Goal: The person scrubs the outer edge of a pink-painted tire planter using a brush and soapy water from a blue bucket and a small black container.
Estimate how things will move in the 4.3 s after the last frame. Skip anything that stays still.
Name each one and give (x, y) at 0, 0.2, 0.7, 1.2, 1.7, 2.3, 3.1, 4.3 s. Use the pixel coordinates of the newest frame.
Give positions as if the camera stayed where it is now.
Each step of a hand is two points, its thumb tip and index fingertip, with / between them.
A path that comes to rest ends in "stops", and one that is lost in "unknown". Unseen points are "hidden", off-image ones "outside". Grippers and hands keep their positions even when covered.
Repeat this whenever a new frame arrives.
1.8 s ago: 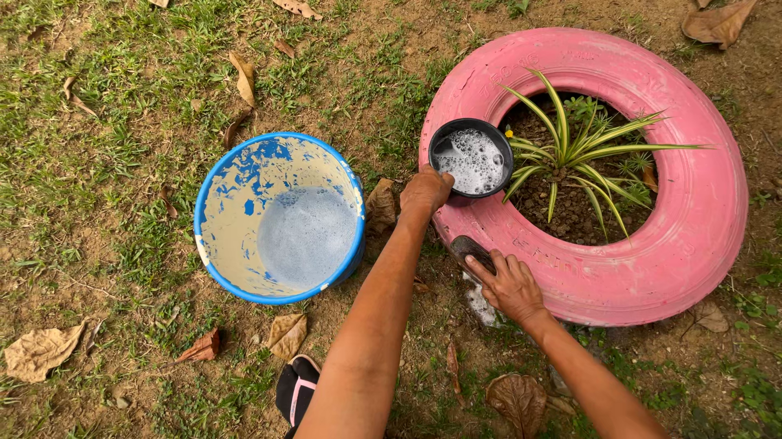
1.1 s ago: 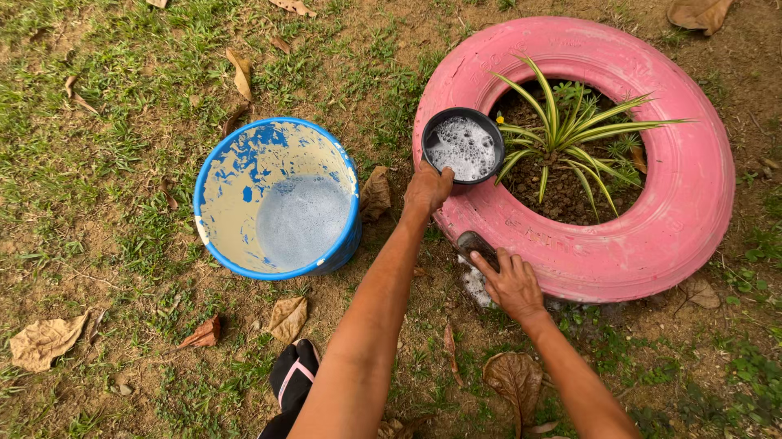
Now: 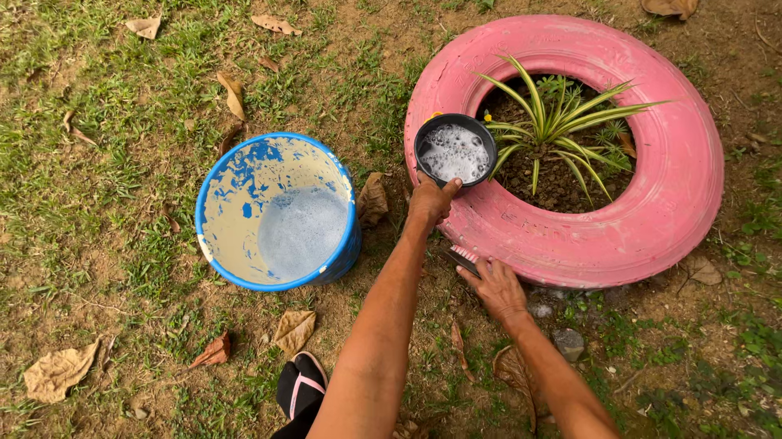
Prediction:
small black dipper with handle: (455, 152) (456, 150) (455, 149) (454, 148) (455, 147) (467, 163) (477, 183) (464, 166)
scrub brush with red and white bristles: (466, 262) (485, 273) (471, 265) (455, 257) (479, 272) (531, 287) (489, 183) (498, 270)
left hand: (458, 180)/(409, 174) (459, 180)/(409, 172) (457, 179)/(408, 173) (457, 180)/(407, 172) (458, 177)/(408, 169) (457, 187)/(438, 185) (478, 214)/(444, 198) (452, 190)/(441, 191)
right hand: (495, 281)/(461, 268) (522, 291)/(484, 281) (499, 288)/(465, 274) (483, 276)/(450, 263) (512, 288)/(474, 279) (544, 311)/(529, 280) (495, 203)/(494, 183) (532, 288)/(488, 274)

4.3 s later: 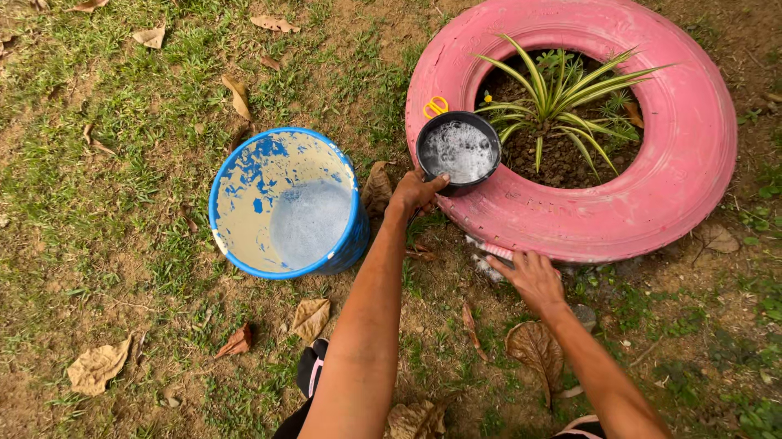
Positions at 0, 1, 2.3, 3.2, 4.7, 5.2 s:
scrub brush with red and white bristles: (500, 255) (513, 266) (521, 268) (505, 265) (503, 262) (514, 270)
right hand: (534, 272)/(490, 260) (535, 282)/(524, 257) (555, 298)/(520, 272) (544, 303)/(508, 268) (537, 294)/(514, 264) (538, 291)/(529, 267)

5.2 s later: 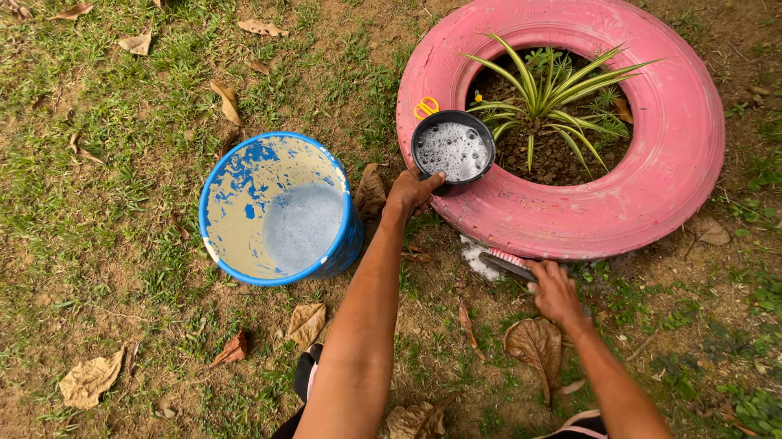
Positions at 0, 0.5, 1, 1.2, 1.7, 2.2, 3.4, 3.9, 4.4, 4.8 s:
small black dipper with handle: (452, 150) (458, 167) (468, 171) (468, 169) (462, 166) (464, 165) stops
scrub brush with red and white bristles: (510, 266) (542, 183) (474, 186) (483, 178) (530, 260) (546, 276) (498, 260) (529, 248) (490, 224) (516, 228)
left hand: (444, 176)/(431, 179) (454, 196)/(438, 193) (464, 210)/(441, 192) (464, 202)/(435, 185) (449, 188)/(436, 189) (450, 189)/(437, 190) (453, 187)/(441, 190) (455, 186)/(439, 191) (453, 186)/(434, 192) (455, 185)/(433, 197)
right hand: (534, 286)/(524, 262) (562, 190)/(560, 167) (480, 200)/(484, 176) (475, 194)/(483, 180) (548, 283)/(547, 250) (580, 302)/(573, 270) (523, 280)/(521, 254) (557, 265)/(558, 237) (504, 242)/(504, 205) (546, 253)/(525, 214)

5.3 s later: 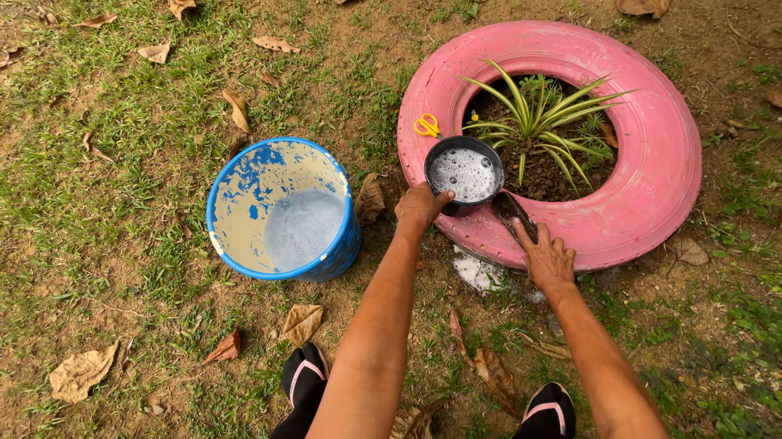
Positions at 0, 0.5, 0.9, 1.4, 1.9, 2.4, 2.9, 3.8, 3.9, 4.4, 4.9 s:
small black dipper with handle: (464, 174) (463, 173) (462, 172) (461, 171) (464, 173) (457, 166) (449, 160) stops
scrub brush with red and white bristles: (514, 218) (489, 255) (479, 243) (457, 232) (579, 181) (445, 173) (500, 200) (448, 240) (460, 249) (428, 232) (423, 230)
left hand: (454, 194)/(426, 194) (454, 193)/(427, 193) (453, 194)/(425, 192) (451, 193)/(426, 194) (451, 199)/(438, 203) (443, 197)/(432, 186) (434, 181)/(424, 173) stops
right hand: (530, 261)/(516, 223) (519, 277)/(488, 256) (507, 261)/(479, 246) (491, 244)/(458, 231) (593, 216)/(594, 186) (446, 196)/(442, 177) (509, 218)/(495, 178) (466, 267)/(443, 240) (478, 273)/(451, 251) (450, 252)/(423, 238) (446, 249)/(420, 231)

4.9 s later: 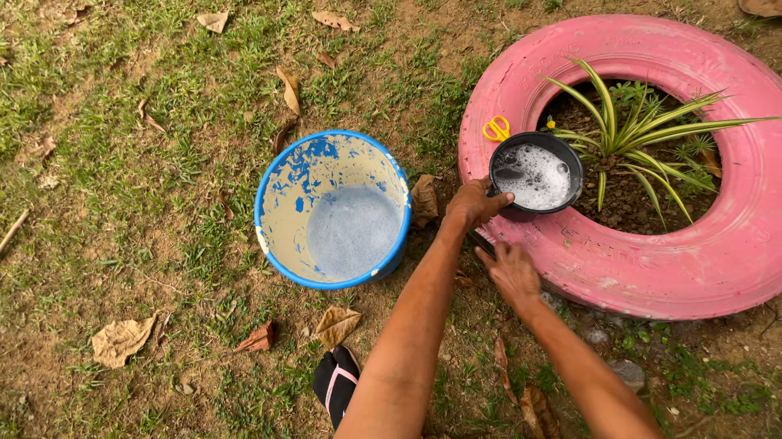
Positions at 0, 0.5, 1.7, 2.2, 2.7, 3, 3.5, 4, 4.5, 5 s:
scrub brush with red and white bristles: (484, 245) (498, 255) (486, 240) (482, 235) (492, 251) (484, 238) (490, 249) (511, 269) (507, 263) (583, 182)
right hand: (508, 269)/(480, 245) (520, 281)/(492, 256) (502, 267)/(479, 248) (491, 261)/(478, 241) (516, 278)/(489, 257) (496, 267)/(477, 243) (509, 273)/(486, 253) (532, 291)/(503, 272) (530, 288)/(501, 265) (579, 201)/(586, 161)

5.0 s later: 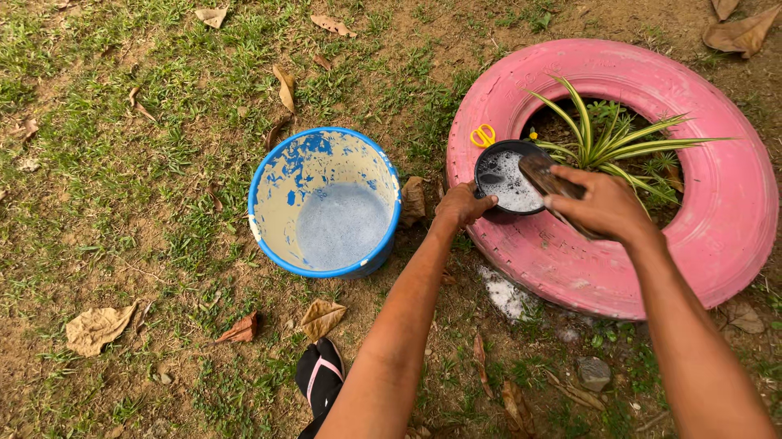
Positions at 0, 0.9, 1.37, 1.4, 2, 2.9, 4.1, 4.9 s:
scrub brush with red and white bristles: (558, 191) (521, 182) stops
left hand: (496, 200)/(477, 194) (472, 264)/(477, 263) (459, 271)/(464, 254) (458, 271)/(465, 256) (455, 261)/(467, 253) (455, 259)/(458, 252) (464, 255)/(465, 257) (476, 284)/(491, 272)
right hand: (555, 208)/(562, 173) (520, 222)/(523, 212) (529, 219)/(521, 212) stops

